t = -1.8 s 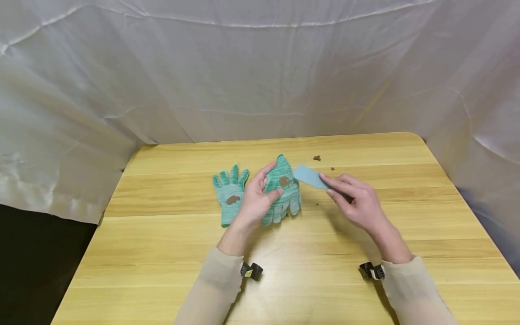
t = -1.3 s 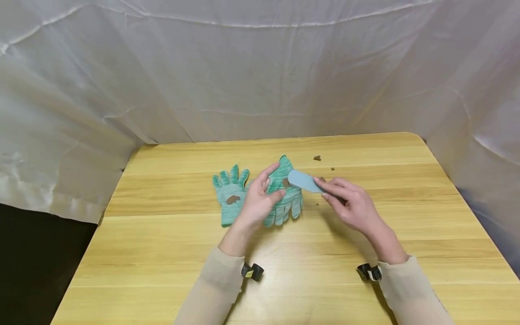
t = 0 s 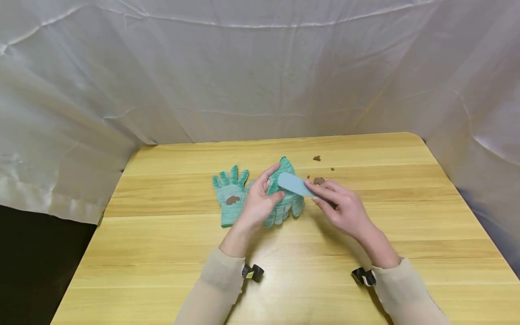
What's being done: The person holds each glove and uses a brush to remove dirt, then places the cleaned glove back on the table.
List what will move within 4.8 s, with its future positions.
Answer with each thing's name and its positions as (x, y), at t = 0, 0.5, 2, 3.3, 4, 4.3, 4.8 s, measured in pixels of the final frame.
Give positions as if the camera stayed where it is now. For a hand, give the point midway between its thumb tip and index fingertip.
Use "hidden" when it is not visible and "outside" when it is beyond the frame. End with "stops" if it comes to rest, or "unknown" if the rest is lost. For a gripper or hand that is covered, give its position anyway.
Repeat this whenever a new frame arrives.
light blue brush: (306, 190) (313, 185) (314, 182) (306, 187) (318, 178) (303, 186) (314, 181)
right hand: (313, 190) (320, 189) (321, 185) (313, 189) (323, 182) (311, 188) (319, 183)

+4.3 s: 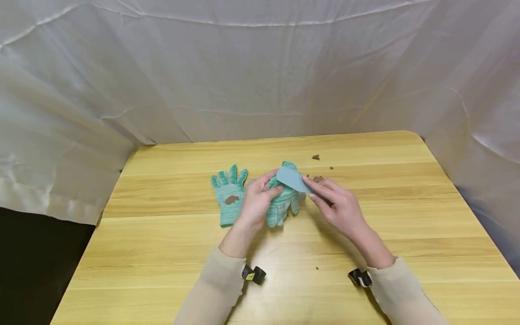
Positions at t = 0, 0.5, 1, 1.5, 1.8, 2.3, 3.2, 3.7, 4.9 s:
light blue brush: (302, 185) (313, 180) (308, 184) (313, 182) (327, 171) (313, 180) (322, 175) (317, 180) (309, 183)
right hand: (310, 187) (318, 183) (313, 187) (319, 184) (332, 175) (319, 183) (325, 179) (324, 181) (315, 186)

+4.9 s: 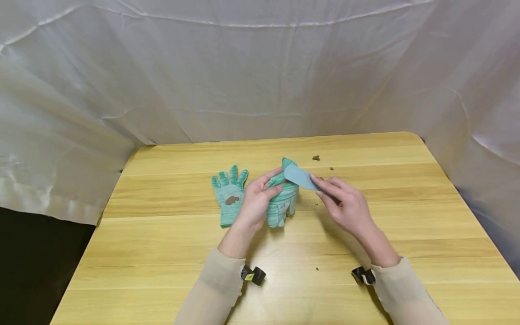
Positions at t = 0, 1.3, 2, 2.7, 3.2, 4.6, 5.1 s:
light blue brush: (310, 183) (322, 174) (328, 172) (310, 184) (312, 181) (321, 176) (319, 178)
right hand: (316, 186) (325, 178) (332, 176) (315, 186) (319, 184) (325, 180) (324, 181)

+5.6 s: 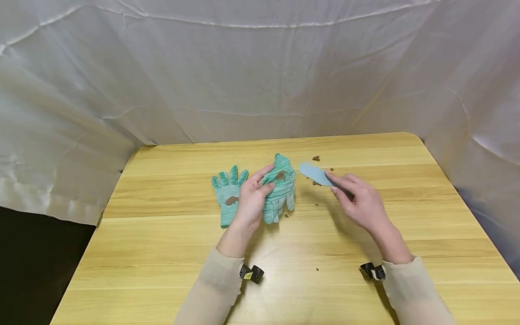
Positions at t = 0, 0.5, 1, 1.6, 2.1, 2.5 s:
light blue brush: (325, 180) (319, 182) (317, 180) (320, 178) (323, 177) (313, 182)

